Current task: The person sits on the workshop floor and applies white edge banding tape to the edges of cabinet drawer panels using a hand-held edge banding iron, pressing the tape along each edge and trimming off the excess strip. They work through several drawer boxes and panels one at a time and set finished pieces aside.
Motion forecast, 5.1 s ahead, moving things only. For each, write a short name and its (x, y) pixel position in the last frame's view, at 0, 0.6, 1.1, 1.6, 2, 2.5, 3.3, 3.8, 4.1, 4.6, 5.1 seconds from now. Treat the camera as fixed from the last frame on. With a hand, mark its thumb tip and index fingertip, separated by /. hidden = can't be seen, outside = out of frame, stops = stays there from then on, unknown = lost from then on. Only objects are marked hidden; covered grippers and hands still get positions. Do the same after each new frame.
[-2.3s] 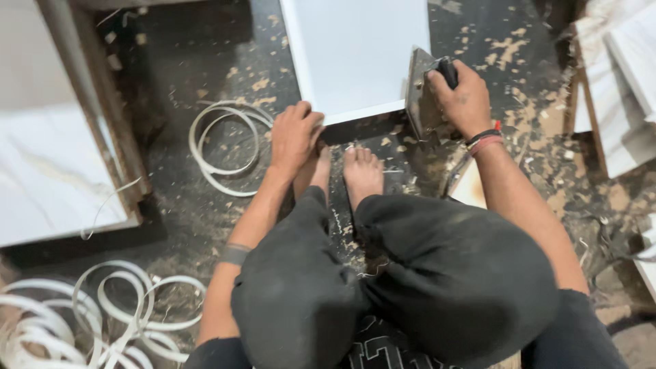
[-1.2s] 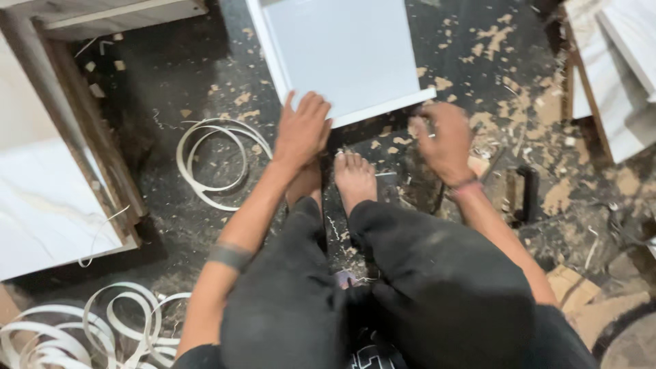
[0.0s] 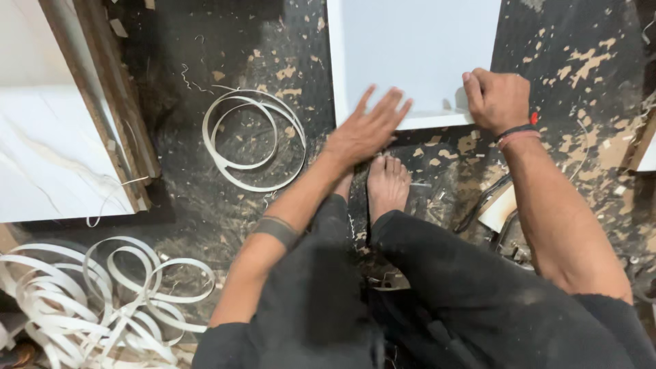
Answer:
marble-patterned drawer box with white banded edges: (412, 56) (410, 23) (410, 23) (410, 23) (408, 14) (404, 17) (404, 68) (406, 75) (428, 60) (498, 105) (515, 110)
flat dark trimming blade: hidden hidden hidden hidden hidden hidden hidden hidden hidden (411, 131) (437, 128)
left hand: (391, 137)/(408, 99) (355, 122)/(368, 100) (355, 121)/(370, 98) (351, 122)/(366, 101) (369, 124)/(370, 80) (331, 56)/(322, 13) (319, 112)/(311, 90) (316, 137)/(252, 71) (341, 109)/(281, 41) (375, 148)/(331, 127) (381, 157)/(342, 134)
right hand: (463, 74)/(472, 90) (372, 92)/(387, 96) (454, 61)/(459, 80) (433, 96)/(445, 70) (481, 81)/(493, 64) (453, 104)/(451, 102) (439, 182)/(456, 162) (410, 182)/(435, 162) (414, 159)/(438, 137) (417, 117)/(420, 112) (410, 96)/(413, 83)

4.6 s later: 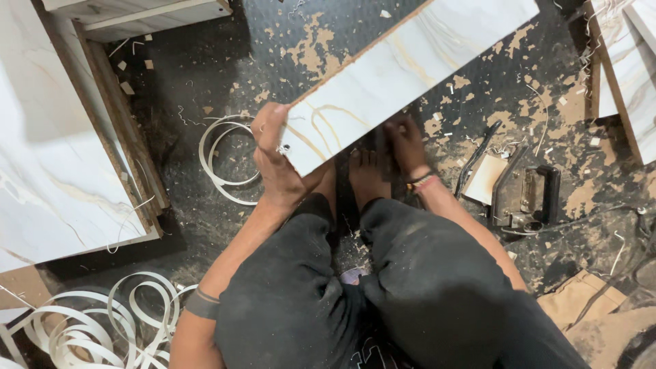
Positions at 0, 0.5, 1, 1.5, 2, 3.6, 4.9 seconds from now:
marble-patterned drawer box with white banded edges: (400, 72) (413, 75) (411, 68) (417, 62) (420, 62) (412, 44) (377, 88)
flat dark trimming blade: (387, 138) (409, 130) (432, 121) (437, 122) hidden (383, 133) (429, 77)
left hand: (330, 135)/(277, 112) (338, 142)/(287, 116) (338, 135)/(286, 104) (338, 125)/(290, 87) (347, 129)/(294, 91) (380, 79)/(380, 13) (350, 157)/(322, 119)
right hand: (389, 124)/(392, 121) (375, 106)/(376, 96) (429, 83)/(435, 69) (421, 104)/(435, 84) (418, 103)/(419, 85) (374, 146)/(385, 124) (440, 40)/(439, 48)

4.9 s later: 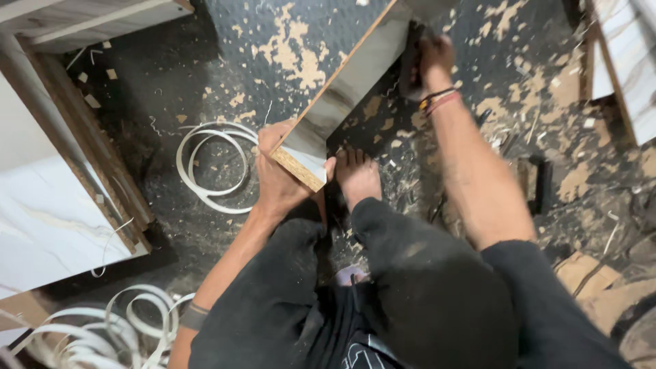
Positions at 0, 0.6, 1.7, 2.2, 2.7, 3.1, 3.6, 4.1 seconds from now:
marble-patterned drawer box with white banded edges: (354, 87) (400, 55) (389, 64) (403, 41) (319, 71) (344, 75) (390, 96) (380, 82)
flat dark trimming blade: (412, 64) (394, 99) (397, 132) (384, 139) (398, 138) (376, 129) (393, 117) (412, 103)
left hand: (331, 163)/(297, 126) (320, 149)/(289, 103) (313, 149)/(272, 53) (355, 32)/(347, 12) (302, 140)/(291, 128) (312, 141)/(306, 129) (322, 150)/(323, 112) (307, 135)/(306, 114)
right hand: (422, 24)/(420, 32) (401, 118)/(401, 82) (392, 148)/(407, 123) (379, 153)/(393, 127) (394, 130)/(405, 113) (380, 128)/(390, 110) (382, 102)/(364, 90) (391, 111)/(403, 83)

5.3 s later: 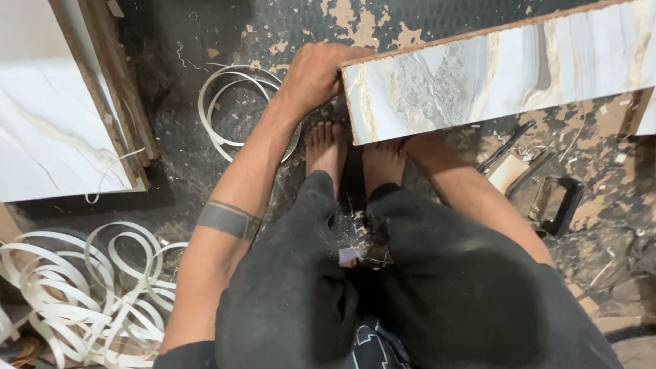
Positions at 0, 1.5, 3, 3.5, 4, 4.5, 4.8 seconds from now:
marble-patterned drawer box with white banded edges: (497, 72) outside hidden hidden outside stops
curled strip of white edge banding tape: (241, 111) (241, 111) (241, 111) (241, 111) (241, 111) (259, 110) (184, 111)
left hand: (356, 70)/(375, 53) (342, 140)/(346, 121) unknown
right hand: (364, 112)/(360, 87) (464, 54)/(486, 32) (387, 126)/(383, 116) (392, 136)/(390, 127) (410, 147)/(428, 118) (394, 136)/(408, 118) (368, 128)/(375, 122)

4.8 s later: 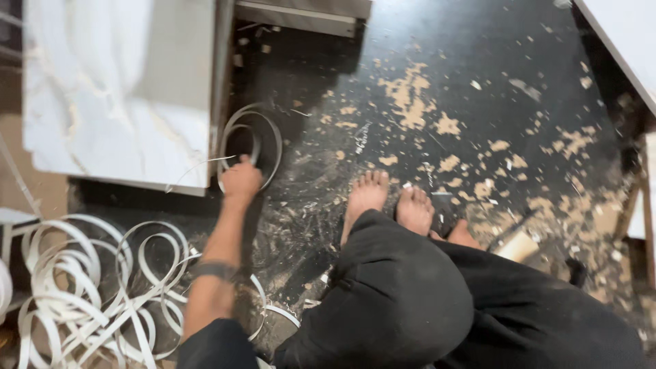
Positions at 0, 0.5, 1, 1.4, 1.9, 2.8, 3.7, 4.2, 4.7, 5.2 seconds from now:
curled strip of white edge banding tape: (250, 147) (271, 156) (311, 154) (321, 177) (285, 189) (250, 186) (347, 187) (349, 191) (281, 192) (278, 189)
flat dark trimming blade: (443, 213) (443, 210) (453, 213) (463, 216) stops
left hand: (252, 166)/(243, 158) (278, 162)/(276, 151) (352, 193)/(372, 184) (269, 187)/(258, 172) (288, 190)/(288, 158) (394, 169)/(403, 158) (390, 156)/(401, 145) (412, 161)/(417, 141) (404, 172)/(411, 155) (399, 174)/(403, 158)
right hand: (398, 193)/(405, 189) (425, 226)/(439, 227) (411, 184)/(422, 148) (559, 168)/(557, 160) (441, 166)/(440, 155) (454, 170)/(448, 161) (513, 160)/(508, 154) (481, 161)/(477, 154) (430, 210)/(437, 191) (579, 186)/(616, 165)

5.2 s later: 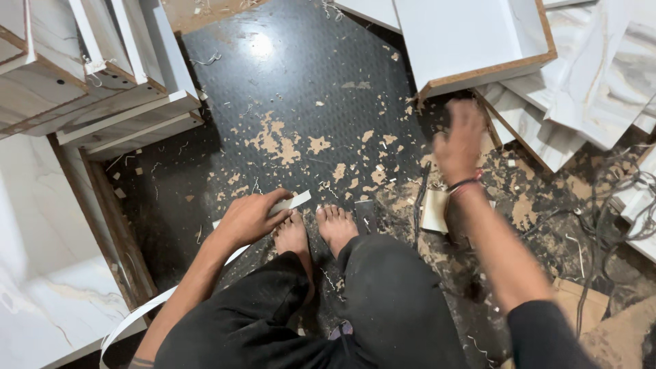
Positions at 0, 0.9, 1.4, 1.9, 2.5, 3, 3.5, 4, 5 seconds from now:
edge banding iron with black handle: (474, 215) (474, 215) (474, 215) (474, 215) (474, 215) (474, 215) (474, 215) (471, 212) (381, 161)
white drawer box with raw brown edges: (474, 41) (338, 123) (327, 118) (306, 129) (290, 132) stops
curled strip of white edge banding tape: (164, 297) (191, 281) (185, 282) (177, 290) (182, 307) (197, 228) (228, 219) (235, 215) (217, 228)
left hand: (289, 213)/(289, 197) (175, 157)/(160, 149) (165, 167)/(140, 149) (288, 211)/(287, 193) (290, 204)/(286, 192) (264, 207)/(263, 198) (337, 183)/(340, 174) stops
right hand: (441, 135)/(451, 106) (329, 174)/(328, 158) (351, 185)/(336, 177) (338, 177)/(326, 174) (362, 180)/(353, 170) (369, 170)/(366, 160) (370, 171)/(366, 161) (472, 187)/(480, 178) (388, 143)/(400, 145)

